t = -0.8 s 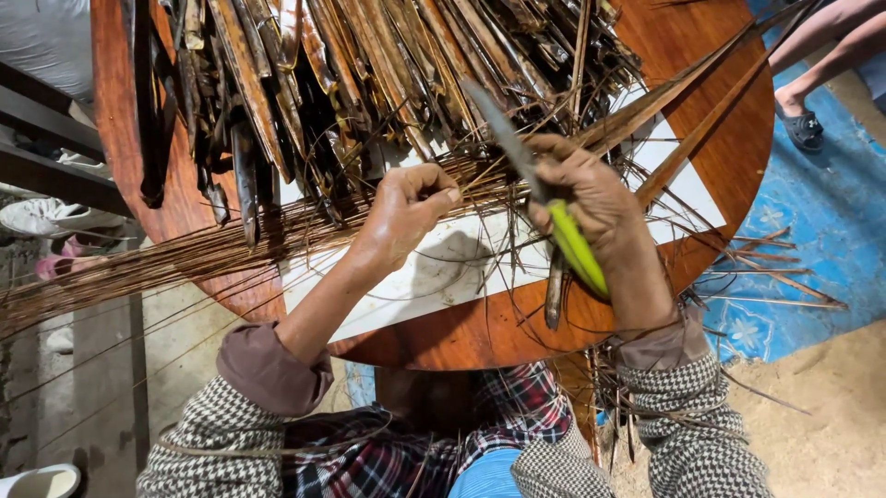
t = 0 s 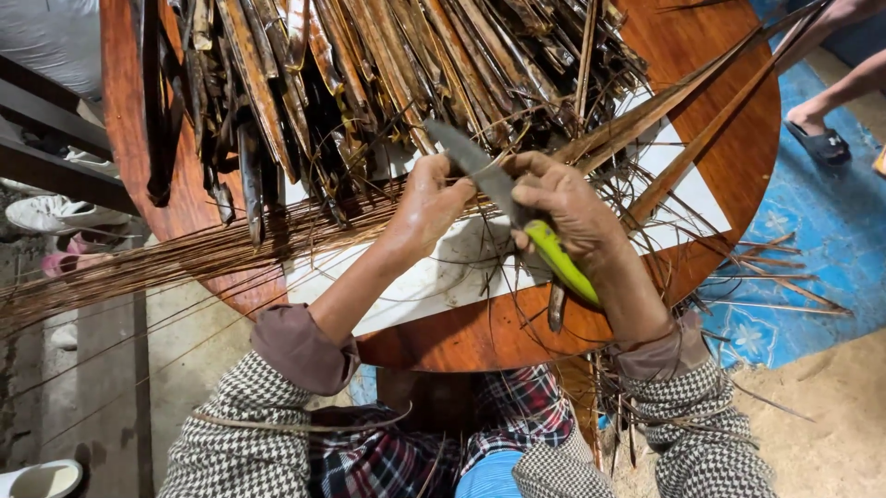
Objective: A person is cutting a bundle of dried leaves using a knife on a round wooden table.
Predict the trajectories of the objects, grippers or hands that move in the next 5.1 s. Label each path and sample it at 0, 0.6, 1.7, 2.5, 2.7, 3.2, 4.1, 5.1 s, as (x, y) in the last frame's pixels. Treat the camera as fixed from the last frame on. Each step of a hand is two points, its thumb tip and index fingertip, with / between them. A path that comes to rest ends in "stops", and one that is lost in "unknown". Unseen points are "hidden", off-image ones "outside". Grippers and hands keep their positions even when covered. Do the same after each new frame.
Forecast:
knife with green handle: (523, 217) (544, 195) (524, 211) (543, 197) (536, 202) (524, 194) (589, 178) (563, 194)
single thin leaf midrib: (270, 300) (270, 302) (268, 302) (268, 305) (268, 304) (267, 304) (271, 299) (216, 283)
left hand: (471, 177)/(480, 174) (481, 189)/(482, 188) (478, 185)/(478, 185) (476, 186)/(477, 185) (474, 190)/(474, 190) (466, 187)/(466, 187) (461, 188)/(460, 191) (381, 215)/(389, 222)
right hand: (514, 191)/(506, 163) (538, 159)/(542, 124) (514, 187)/(514, 135) (537, 160)/(543, 118) (532, 166)/(526, 122) (508, 200)/(522, 138) (568, 150)/(558, 139) (535, 174)/(555, 123)

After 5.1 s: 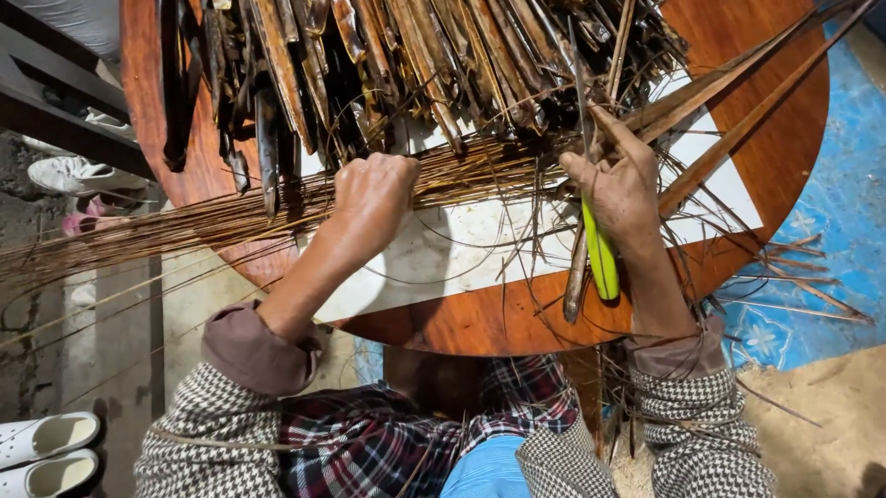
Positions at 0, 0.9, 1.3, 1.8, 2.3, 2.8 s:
knife with green handle: (588, 180) (577, 171) (567, 179) stops
left hand: (396, 193)/(404, 201) (482, 182)/(487, 173) (420, 195)/(428, 182) (412, 192)/(425, 178) (456, 185)/(460, 180) (418, 191)/(453, 175)
right hand: (560, 158)/(585, 103) (552, 164)/(586, 121) (534, 179)/(560, 142) (538, 180)/(557, 146) stops

